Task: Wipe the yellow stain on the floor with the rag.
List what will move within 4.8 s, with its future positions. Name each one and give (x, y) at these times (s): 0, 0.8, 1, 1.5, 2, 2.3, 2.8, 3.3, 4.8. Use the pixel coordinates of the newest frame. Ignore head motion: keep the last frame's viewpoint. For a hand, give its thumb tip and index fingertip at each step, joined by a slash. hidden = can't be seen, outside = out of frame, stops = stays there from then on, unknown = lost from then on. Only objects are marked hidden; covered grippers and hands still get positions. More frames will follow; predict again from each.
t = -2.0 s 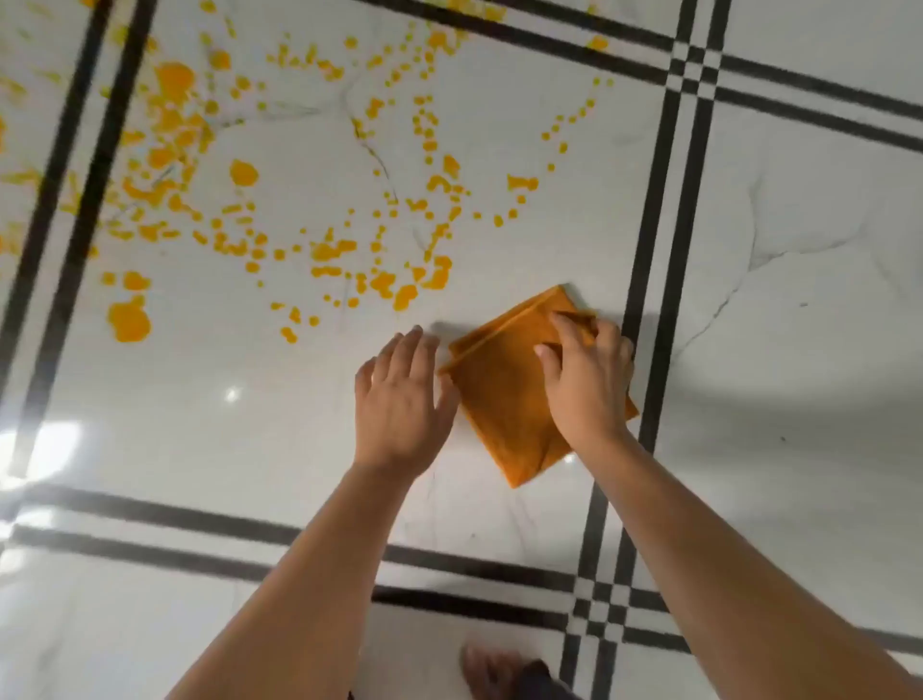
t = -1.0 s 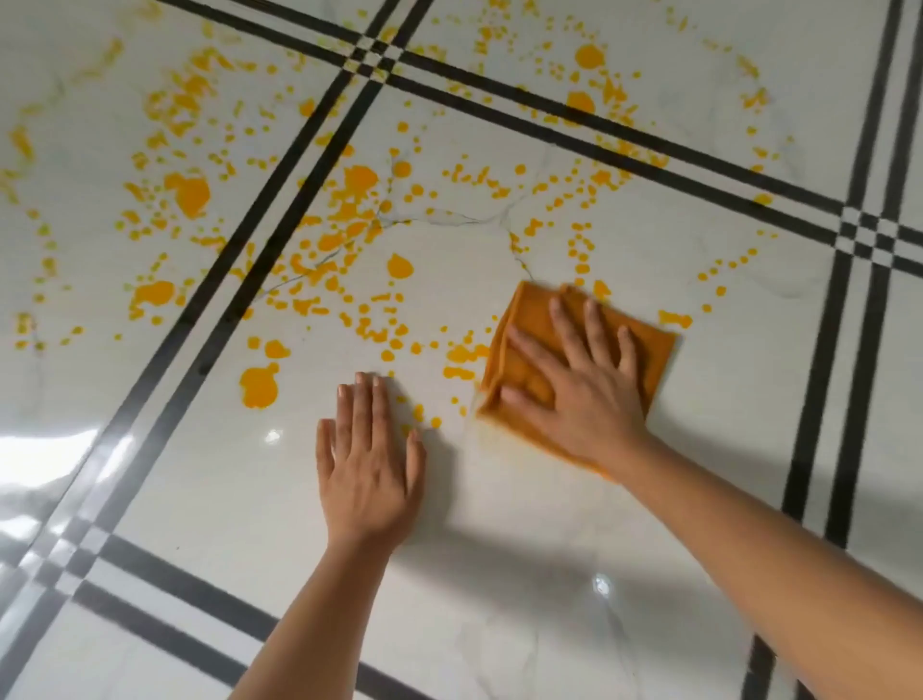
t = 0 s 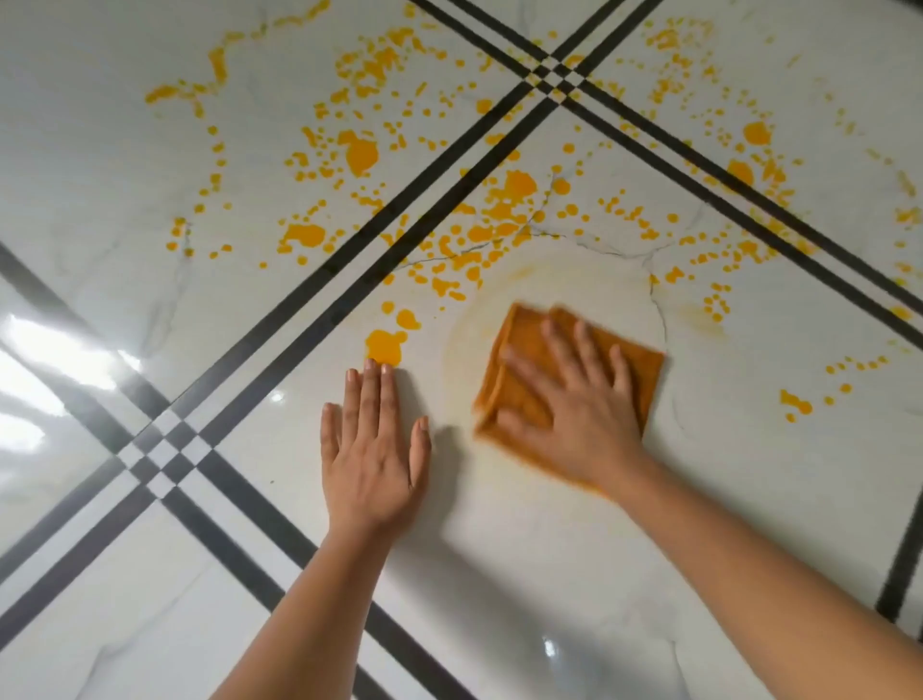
folded orange rag: (570, 395) (431, 274) (409, 349) (398, 336) (471, 294) (450, 309) (337, 345) (402, 348) (701, 386)
left hand: (419, 418)/(377, 362) (285, 391)/(244, 341) (285, 401)/(242, 352) (299, 397)/(260, 352) (328, 405)/(282, 352) (305, 420)/(255, 370) (245, 445)/(196, 395) (347, 379)/(300, 324) (776, 410)/(765, 355)
right hand: (502, 412)/(510, 345) (352, 274)/(380, 221) (346, 385)/(341, 315) (333, 361)/(341, 293) (399, 298)/(426, 244) (379, 308)/(406, 253) (266, 375)/(270, 308) (394, 363)/(411, 288) (860, 431)/(881, 409)

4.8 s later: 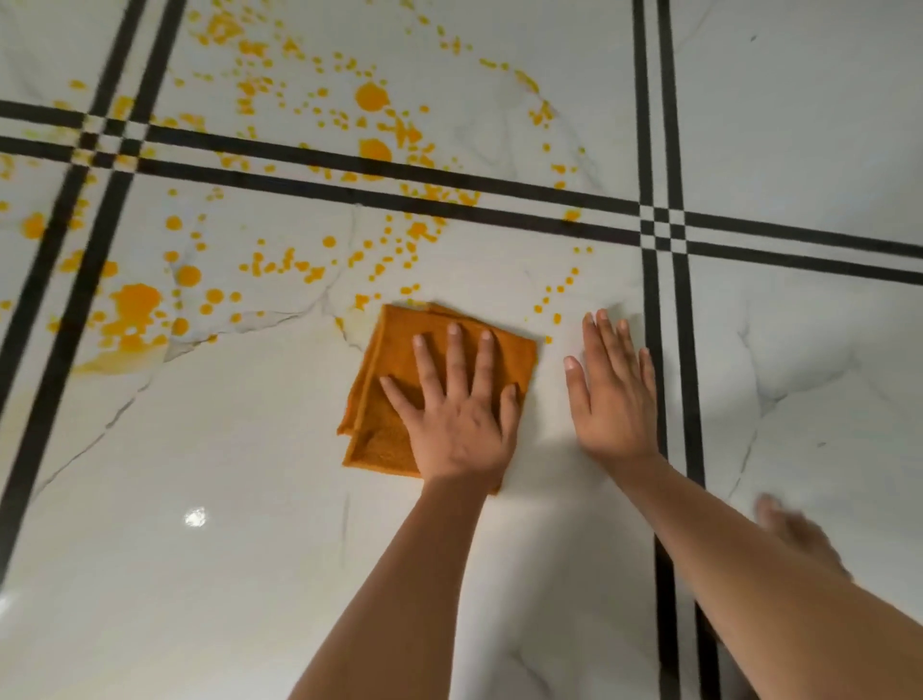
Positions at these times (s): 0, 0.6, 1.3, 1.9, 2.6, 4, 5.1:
folded orange rag: (440, 395) (531, 328) (547, 204) (517, 116) (464, 108) (410, 192) (332, 225)
left hand: (506, 382)/(478, 330) (592, 299)/(556, 254) (600, 190)/(567, 148) (574, 104)/(540, 61) (521, 98)/(497, 49) (352, 240)/(315, 216) (274, 373)/(193, 367)
right hand: (574, 361)/(590, 319) (629, 242)/(635, 199) (633, 170)/(615, 148) (617, 145)/(608, 118) (562, 87)/(571, 61) (369, 203)/(361, 168) (268, 270)/(254, 208)

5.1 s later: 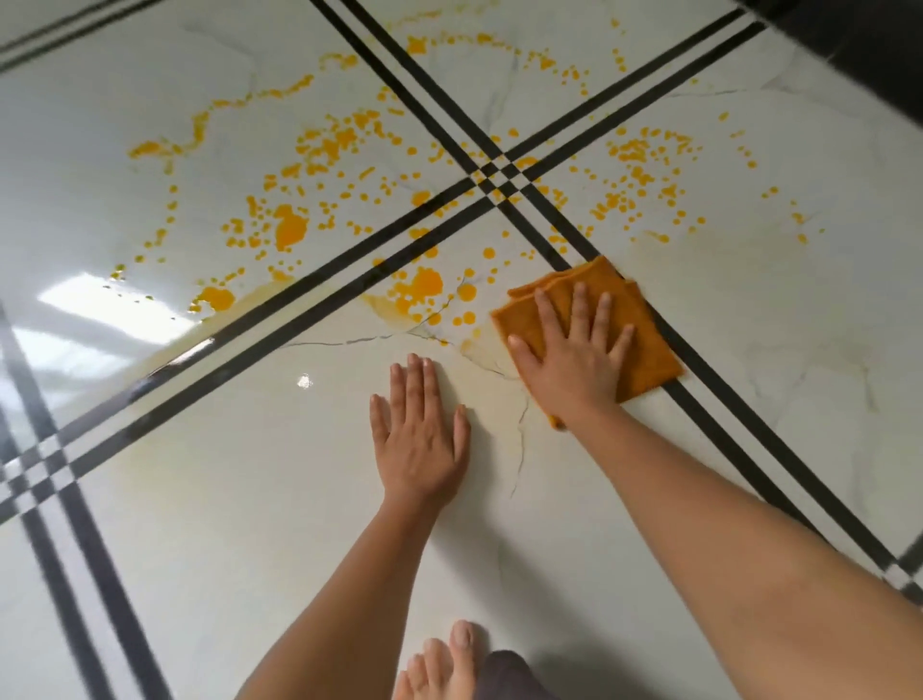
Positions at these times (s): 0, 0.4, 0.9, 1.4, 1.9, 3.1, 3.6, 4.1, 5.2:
folded orange rag: (586, 339) (548, 354) (544, 264) (586, 288) (653, 226) (761, 144) (822, 229) (773, 161) (629, 210)
left hand: (459, 408)/(419, 355) (443, 387)/(400, 336) (441, 353)/(403, 302) (479, 360)/(452, 302) (589, 275)/(559, 222) (694, 209)/(663, 171) (736, 176)/(700, 135) (693, 194)/(653, 154) (627, 200)/(575, 169)
right hand: (516, 333)/(545, 284) (474, 373)/(512, 309) (484, 285)/(501, 229) (541, 326)/(541, 268) (601, 268)/(605, 201) (711, 133)/(720, 104) (760, 230)/(768, 195) (721, 153)/(728, 117) (645, 187)/(649, 147)

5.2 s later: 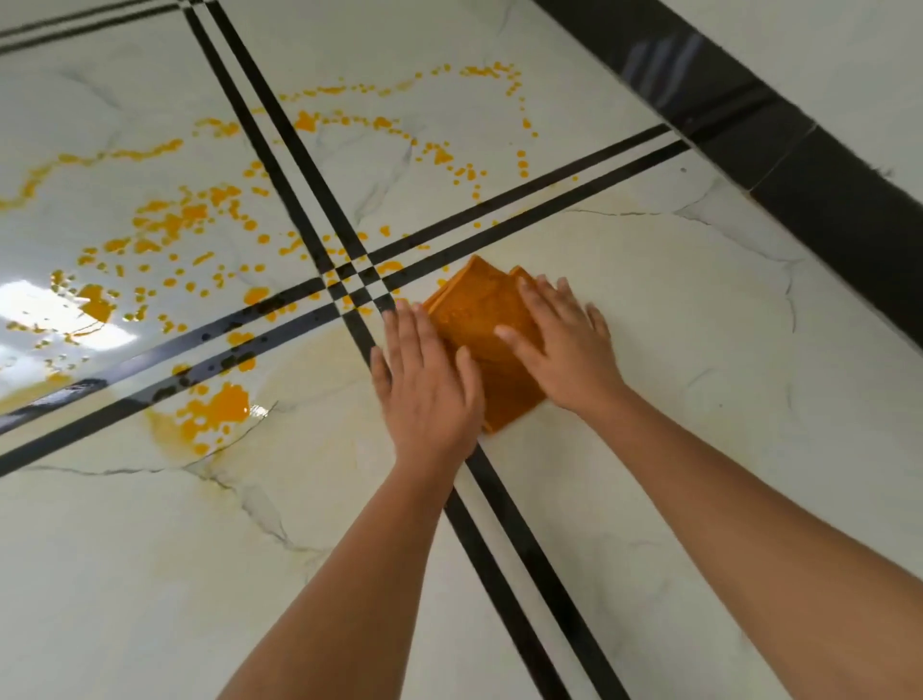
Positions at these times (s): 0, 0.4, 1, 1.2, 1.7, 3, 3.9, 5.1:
folded orange rag: (487, 343) (488, 352) (391, 329) (364, 306) (290, 380) (204, 454) (129, 502) (388, 513)
left hand: (459, 345)/(410, 298) (563, 333)/(501, 288) (454, 341)/(435, 274) (428, 320)/(412, 257) (360, 393)/(340, 321) (283, 460)/(257, 382) (210, 503)/(181, 424) (475, 556)/(457, 456)
right hand: (501, 324)/(520, 272) (610, 353)/(624, 316) (500, 311)/(510, 268) (472, 320)/(485, 275) (415, 346)/(433, 297) (340, 395)/(358, 343) (274, 418)/(297, 364) (521, 439)/(529, 388)

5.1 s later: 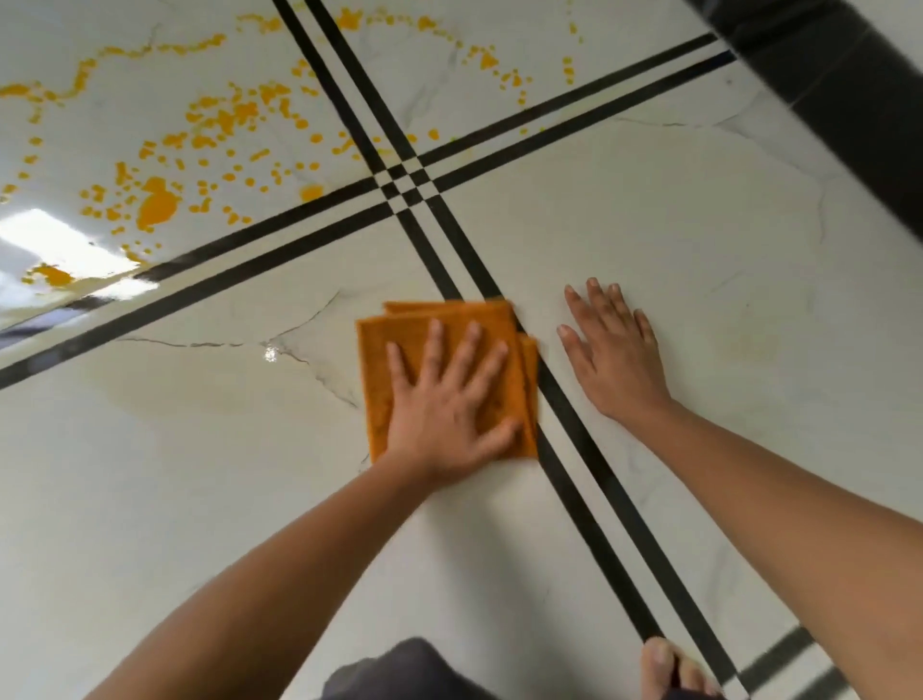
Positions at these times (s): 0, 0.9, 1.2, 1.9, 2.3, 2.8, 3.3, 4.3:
folded orange rag: (447, 384) (536, 342) (626, 357) (664, 248) (624, 196) (610, 122) (567, 127) (499, 183)
left hand: (526, 418)/(509, 337) (474, 330)/(465, 272) (517, 322)/(501, 268) (580, 226)/(557, 173) (556, 179)/(526, 136) (525, 186)/(475, 141) (518, 184)/(465, 137) (385, 199)/(345, 173)
right hand: (565, 327)/(571, 285) (530, 342)/(532, 284) (571, 374)/(574, 317) (602, 269)/(616, 212) (574, 210)/(571, 162) (559, 107)/(583, 76) (511, 126)/(532, 88) (463, 137)/(469, 151)

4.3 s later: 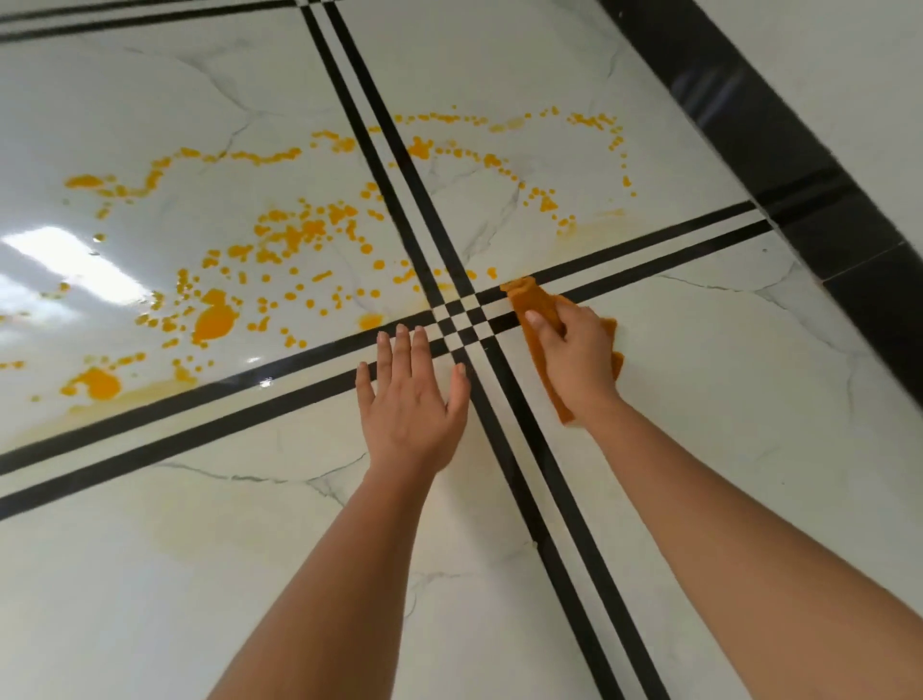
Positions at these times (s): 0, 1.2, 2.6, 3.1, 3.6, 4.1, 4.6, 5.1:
folded orange rag: (562, 349) hidden hidden outside (50, 327) (80, 340) (16, 347) (110, 334)

